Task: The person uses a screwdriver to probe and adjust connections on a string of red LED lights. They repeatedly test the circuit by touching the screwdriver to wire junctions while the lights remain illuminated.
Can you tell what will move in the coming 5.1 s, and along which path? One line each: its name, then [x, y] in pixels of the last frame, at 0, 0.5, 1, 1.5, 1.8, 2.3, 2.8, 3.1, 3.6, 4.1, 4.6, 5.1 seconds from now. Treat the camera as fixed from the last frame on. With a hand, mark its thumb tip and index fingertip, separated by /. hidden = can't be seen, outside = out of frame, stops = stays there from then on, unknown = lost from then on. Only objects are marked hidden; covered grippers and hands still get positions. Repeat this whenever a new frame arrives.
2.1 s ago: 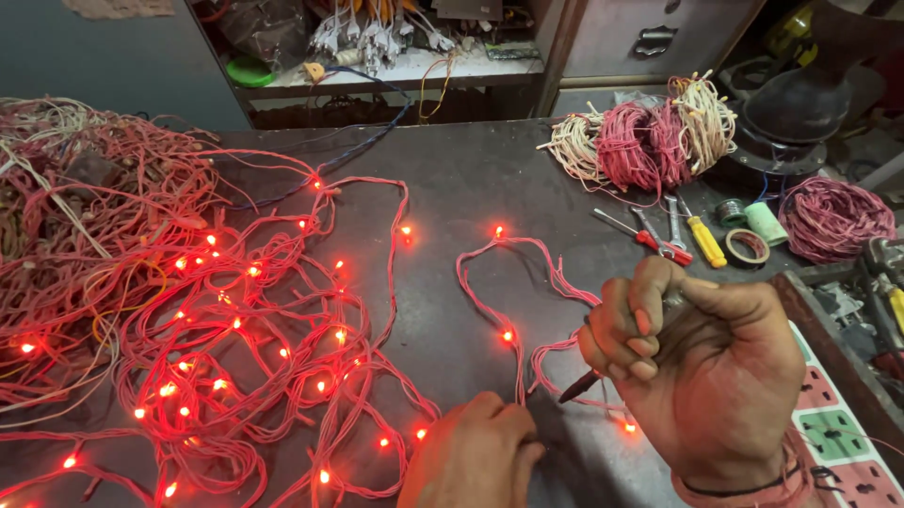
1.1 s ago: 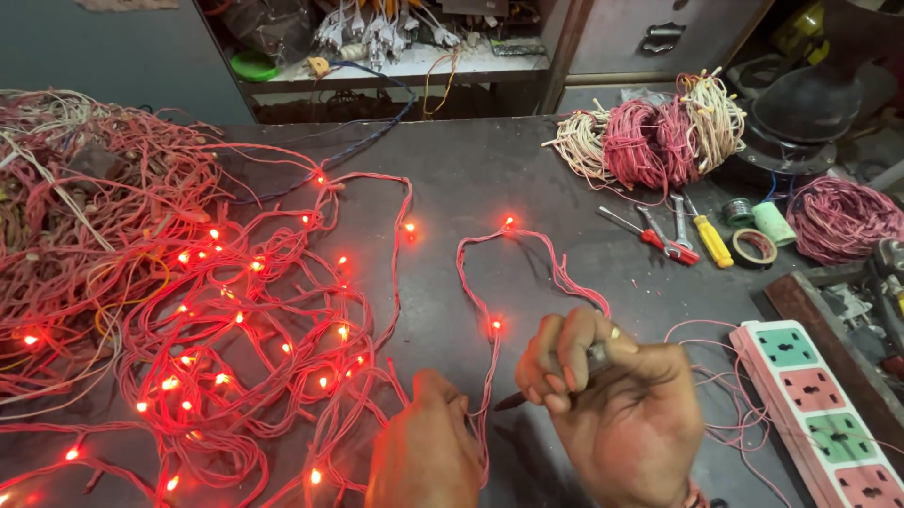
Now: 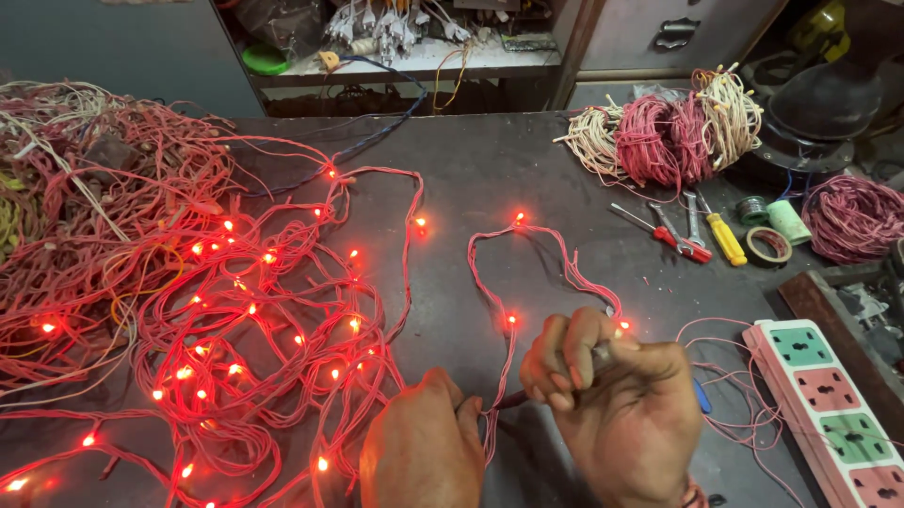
tester screwdriver with clear handle and black shaft: [562, 375] [560, 379] [561, 379] [562, 379] [563, 379] [565, 374] [559, 368] [561, 363] [632, 351] [594, 360] [605, 355] [646, 343]
string of red LED lights: [511, 320] [511, 321] [512, 321] [512, 319] [512, 319] [514, 318] [515, 320] [513, 319] [523, 299] [528, 297] [526, 294] [537, 299]
left hand: [475, 402]/[449, 408] [475, 404]/[449, 404] [475, 403]/[447, 405] [473, 403]/[445, 407] [472, 406]/[446, 408] [477, 410]/[451, 414] [476, 413]/[451, 415] [475, 422]/[458, 401] [498, 377]/[494, 358] [487, 356]/[485, 329] [489, 350]/[497, 324] [501, 351]/[513, 334]
right hand: [632, 343]/[595, 381] [621, 346]/[584, 387] [622, 348]/[584, 388] [623, 348]/[584, 388] [625, 347]/[588, 387] [625, 346]/[589, 382] [624, 340]/[584, 363] [625, 335]/[584, 358] [668, 298]/[635, 317] [529, 358]/[512, 335] [537, 352]/[530, 331] [597, 336]/[567, 318]

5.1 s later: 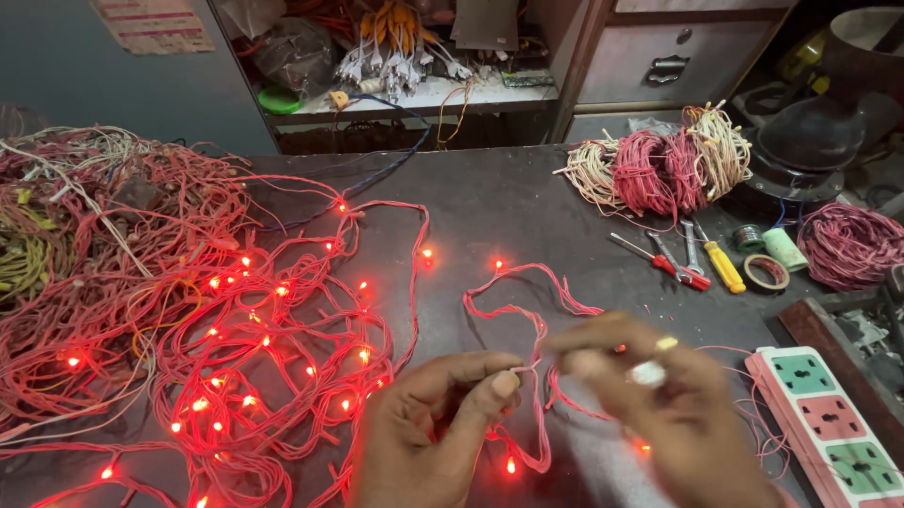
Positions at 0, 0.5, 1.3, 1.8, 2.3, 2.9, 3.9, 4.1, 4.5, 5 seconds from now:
tester screwdriver with clear handle and black shaft: [646, 374] [698, 354] [684, 361] [683, 359] [680, 361] [681, 360] [662, 356] stops
left hand: [506, 382]/[517, 364] [546, 405]/[546, 378] [548, 405]/[549, 378] [549, 405]/[554, 380] [547, 404]/[552, 380] [545, 404]/[549, 379] [543, 403]/[546, 382] [545, 403]/[546, 387] [547, 416]/[544, 403] [549, 416]/[548, 400]
right hand: [598, 367]/[569, 349] [849, 293]/[843, 329] [812, 296]/[807, 315] [811, 294]/[808, 311] [808, 297]/[800, 304] [811, 297]/[806, 310] [795, 303]/[774, 319] [778, 301]/[756, 320] [766, 308]/[739, 314] [752, 314]/[734, 320]

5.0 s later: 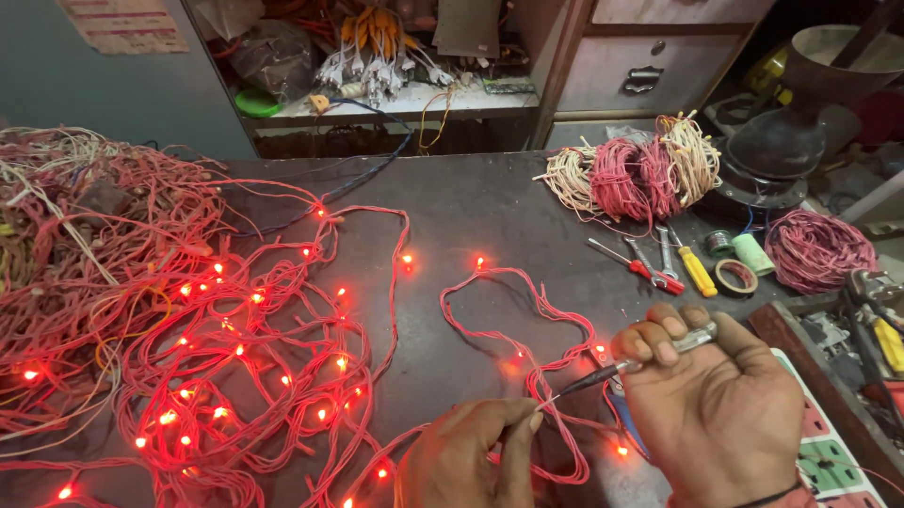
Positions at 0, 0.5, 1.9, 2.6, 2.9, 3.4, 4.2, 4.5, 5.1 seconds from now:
tester screwdriver with clear handle and black shaft: [631, 363] [630, 362] [631, 360] [628, 361] [625, 362] [625, 363] [732, 350] [629, 382] [642, 454]
left hand: [527, 421]/[526, 404] [533, 419]/[532, 407] [534, 412]/[533, 400] [532, 419]/[532, 407] [530, 418]/[529, 409] [529, 420]/[528, 405] [509, 401]/[513, 387] [491, 399]/[496, 377] [494, 410]/[508, 394]
right hand: [721, 317]/[704, 323] [719, 317]/[704, 323] [714, 317]/[705, 318] [729, 301]/[708, 317] [717, 298]/[699, 312] [715, 296]/[700, 315] [841, 268]/[809, 313] [578, 383]/[565, 353] [529, 424]/[532, 409]

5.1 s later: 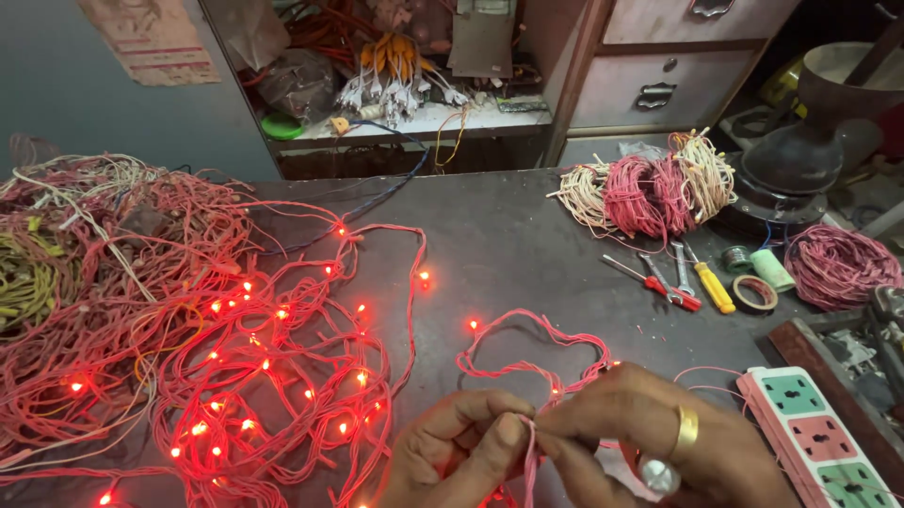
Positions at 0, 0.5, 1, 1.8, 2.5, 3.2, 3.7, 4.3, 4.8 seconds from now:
tester screwdriver with clear handle and black shaft: [657, 474] [669, 458] [733, 384] [700, 393] [694, 393] [657, 378] [643, 383] stops
string of red LED lights: [544, 375] [545, 385] [551, 387] [551, 391] [552, 390] [544, 401] [538, 406] stops
left hand: [510, 427]/[524, 411] [514, 424]/[528, 409] [541, 433]/[546, 413] [546, 434]/[552, 410] [549, 434]/[554, 411] [539, 433]/[533, 415] stops
right hand: [545, 442]/[547, 427] [583, 429]/[578, 402] [897, 348]/[898, 399] [864, 329]/[861, 399] [863, 335]/[855, 402] [786, 319]/[755, 343] [752, 318]/[728, 342] [743, 314]/[722, 338] [737, 318]/[718, 340]

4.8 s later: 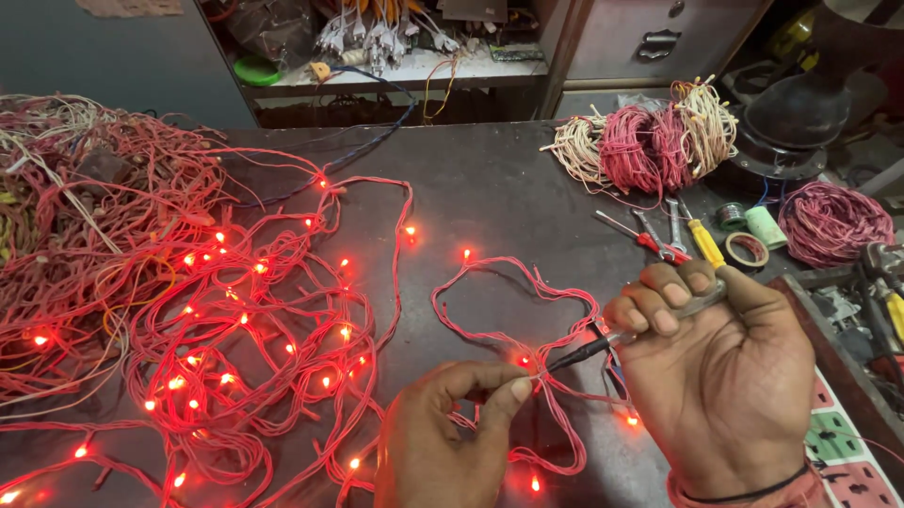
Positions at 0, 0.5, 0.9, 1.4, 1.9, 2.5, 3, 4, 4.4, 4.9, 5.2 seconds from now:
tester screwdriver with clear handle and black shaft: [627, 330] [626, 332] [626, 333] [627, 333] [627, 330] [623, 335] [636, 325] [560, 361] [518, 404] [520, 431] [589, 351]
string of red LED lights: [524, 360] [524, 360] [524, 360] [524, 361] [524, 360] [523, 361] [522, 358] [495, 378] [479, 374] [444, 347] [474, 355]
left hand: [520, 388]/[523, 369] [519, 387]/[520, 373] [517, 388]/[518, 374] [523, 387]/[526, 372] [522, 387]/[523, 375] [517, 393]/[516, 384] [514, 385]/[514, 370] [457, 440]/[464, 434] [461, 490]/[464, 483] [453, 345]/[445, 346] [471, 366]/[475, 354]
right hand: [731, 267]/[710, 290] [731, 264]/[710, 292] [729, 264]/[711, 293] [729, 264]/[711, 293] [729, 265]/[709, 290] [719, 267]/[696, 291] [734, 262]/[723, 280] [532, 367]/[513, 348] [495, 405]/[483, 387] [481, 423]/[462, 397] [530, 349]/[520, 300]

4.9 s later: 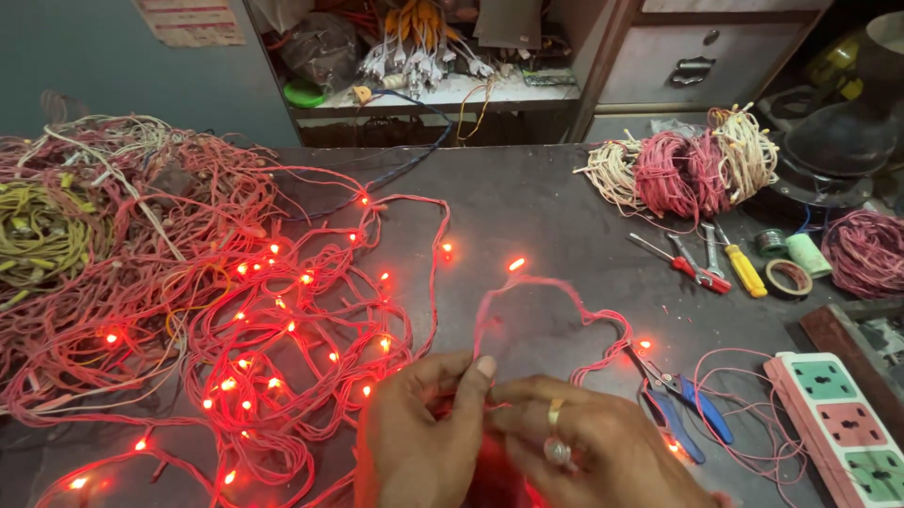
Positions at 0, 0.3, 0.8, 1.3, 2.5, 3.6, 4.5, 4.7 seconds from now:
tester screwdriver with clear handle and black shaft: [557, 453] [628, 376] [599, 388] [629, 374] [615, 380] [623, 378] [612, 388] [646, 371]
string of red LED lights: [480, 364] [509, 374] [516, 368] [516, 361] [539, 366] [533, 368] [520, 388] [525, 389]
left hand: [489, 363]/[480, 364] [507, 384]/[509, 373] [504, 382]/[507, 389] [509, 376]/[508, 383] [527, 379]/[520, 329] [516, 369]/[513, 356] [505, 411]/[497, 387] [510, 416]/[502, 399]
right hand: [516, 443]/[499, 416] [568, 371]/[560, 322] [568, 383]/[542, 336] [568, 363]/[563, 346] [567, 373]/[553, 346] [563, 372]/[556, 357] [570, 383]/[551, 361] [713, 330]/[666, 362]

